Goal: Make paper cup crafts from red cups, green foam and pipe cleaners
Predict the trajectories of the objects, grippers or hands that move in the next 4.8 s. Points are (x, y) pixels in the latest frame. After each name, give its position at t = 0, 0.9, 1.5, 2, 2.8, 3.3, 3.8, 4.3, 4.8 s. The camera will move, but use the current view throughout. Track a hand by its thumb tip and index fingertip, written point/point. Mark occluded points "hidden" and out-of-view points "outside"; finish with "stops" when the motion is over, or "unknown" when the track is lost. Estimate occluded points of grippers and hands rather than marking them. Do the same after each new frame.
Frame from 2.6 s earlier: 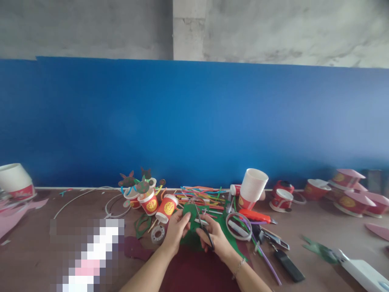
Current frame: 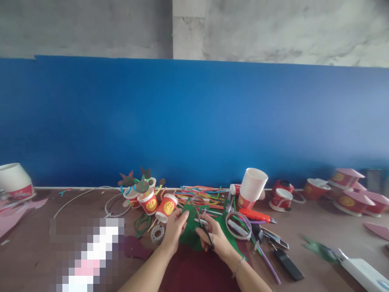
black-handled scissors: (202, 226) (202, 227) (214, 221) (214, 223) (231, 217) (236, 218) (217, 233) (211, 245) (211, 245)
round green foam piece: (190, 214) (189, 213) (192, 210) (204, 228) hidden hidden hidden hidden hidden
red paper cup with gold emblem: (167, 208) (167, 208) (167, 208) (167, 208) (167, 205) (170, 205) (181, 216) (173, 214) (175, 216)
thin white tape roll: (238, 225) (238, 225) (238, 225) (238, 225) (238, 225) (238, 225) (238, 225) (232, 220) (210, 212)
left hand: (190, 210)/(184, 220) (188, 210)/(181, 220) (189, 212)/(190, 223) (186, 225)/(192, 223) (179, 213)/(183, 206) (165, 216)/(163, 200) (183, 225)/(176, 208) (188, 233)/(191, 217) (204, 227)/(204, 207)
right hand: (193, 227)/(196, 219) (194, 228)/(195, 219) (203, 216)/(205, 211) (209, 226)/(206, 218) (224, 233)/(221, 219) (224, 230)/(222, 214) (217, 244)/(212, 224) (237, 233)/(230, 227) (212, 219)/(207, 218)

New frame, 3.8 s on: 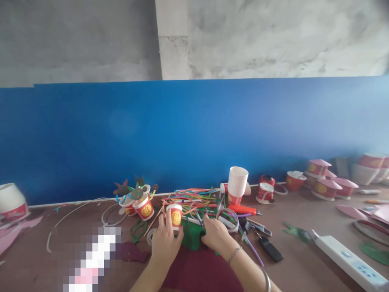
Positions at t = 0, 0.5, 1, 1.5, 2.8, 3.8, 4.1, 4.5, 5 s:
black-handled scissors: (202, 225) (192, 231) stops
red paper cup with gold emblem: (174, 217) (167, 215) (169, 218) (169, 218) (169, 218) (169, 218) (169, 218) (174, 220) (194, 234)
thin white tape roll: (228, 220) (222, 217) (200, 210) (200, 212) (195, 212) (217, 214) stops
left hand: (177, 225)/(169, 210) (181, 231)/(183, 216) (195, 224)/(194, 206) (192, 224)/(193, 214) (188, 218)/(191, 221) (186, 213)/(192, 217) (183, 214)/(181, 202) (167, 207)/(167, 198) (192, 235)/(200, 231)
right hand: (208, 239)/(204, 222) (225, 227)/(220, 223) (201, 216)/(197, 215) (202, 220)/(200, 222) (197, 219)/(198, 226) (195, 214)/(194, 218) (197, 214)/(195, 218) (199, 205)/(200, 210) (202, 208)/(202, 212)

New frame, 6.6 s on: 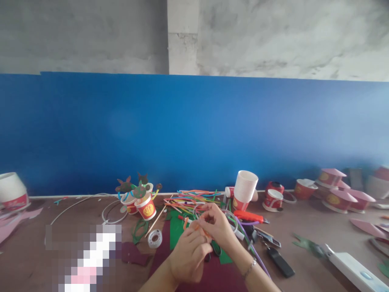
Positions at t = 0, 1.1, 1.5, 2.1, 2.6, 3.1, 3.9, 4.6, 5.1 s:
red paper cup with gold emblem: (199, 241) (198, 243) (198, 245) (197, 241) (196, 231) (196, 231) (198, 231) (198, 231) (184, 223)
left hand: (204, 255)/(213, 254) (196, 220)/(195, 221) (198, 221)/(198, 225) (194, 218)/(194, 222) (196, 221)/(199, 224) (196, 220)/(198, 223) (196, 222)/(199, 227) (196, 220)/(197, 223) (178, 206)/(180, 205)
right hand: (199, 219)/(202, 211) (202, 215)/(200, 211) (199, 217)/(198, 212) (203, 212)/(201, 216) (202, 220)/(201, 228) (201, 219)/(200, 227) (201, 221)/(200, 229) (203, 221)/(203, 228) (211, 228)/(207, 223)

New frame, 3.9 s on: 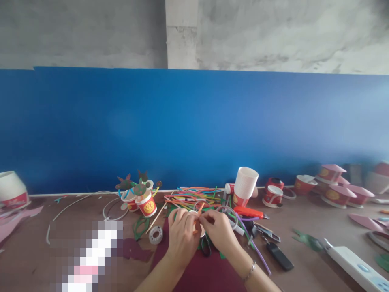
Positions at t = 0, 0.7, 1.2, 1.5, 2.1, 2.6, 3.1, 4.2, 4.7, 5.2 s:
red paper cup with gold emblem: (199, 228) (199, 228) (184, 219) (185, 222) (188, 225) (200, 244) (201, 246) stops
left hand: (197, 219)/(200, 223) (197, 217)/(198, 220) (179, 203)/(180, 202) (183, 204)/(185, 202) (189, 208)/(190, 206) (202, 220)/(205, 214) (202, 223)/(206, 217) (203, 218)/(203, 219) (203, 219)/(202, 216) (202, 217)/(201, 216)
right hand: (202, 217)/(200, 226) (204, 217)/(204, 224) (211, 224)/(207, 220) (202, 244)/(200, 234) (205, 230)/(203, 231) (205, 208)/(203, 205) (203, 210)/(205, 211) (203, 211)/(203, 211) (202, 212)/(202, 211) (202, 213)/(200, 211)

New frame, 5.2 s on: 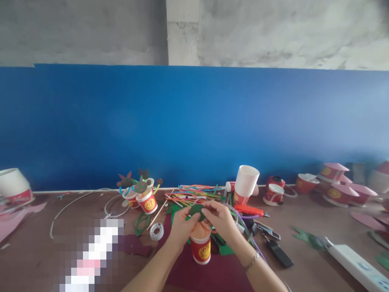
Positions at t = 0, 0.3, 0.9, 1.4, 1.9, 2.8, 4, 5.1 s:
black-handled scissors: (216, 238) (216, 238) (216, 238) (216, 238) (195, 216) hidden hidden hidden
round green foam piece: (197, 212) (198, 210) (198, 211) (177, 201) (171, 204) hidden hidden hidden
red paper cup with gold emblem: (201, 245) (201, 246) (200, 244) (177, 233) (170, 227) (166, 218) (159, 214) (167, 222)
green foam sheet: (222, 247) (222, 247) (222, 247) (222, 247) (222, 247) (193, 233) (193, 228) (192, 229)
white marker pen with red tip: (192, 216) (192, 216) (192, 216) (192, 216) (192, 216) (192, 217) (195, 213) (199, 212)
left hand: (202, 214)/(201, 214) (201, 212)/(199, 211) (201, 215)/(201, 212) (183, 203)/(181, 198) (169, 202)/(166, 195) (186, 227)/(190, 224) (176, 212)/(179, 203) (163, 200)/(172, 192)
right hand: (202, 210)/(200, 208) (206, 219)/(198, 212) (205, 219)/(198, 210) (214, 197)/(210, 198) (193, 234)/(192, 232) (199, 231)/(193, 225) (208, 223)/(203, 216) (195, 236)/(193, 227)

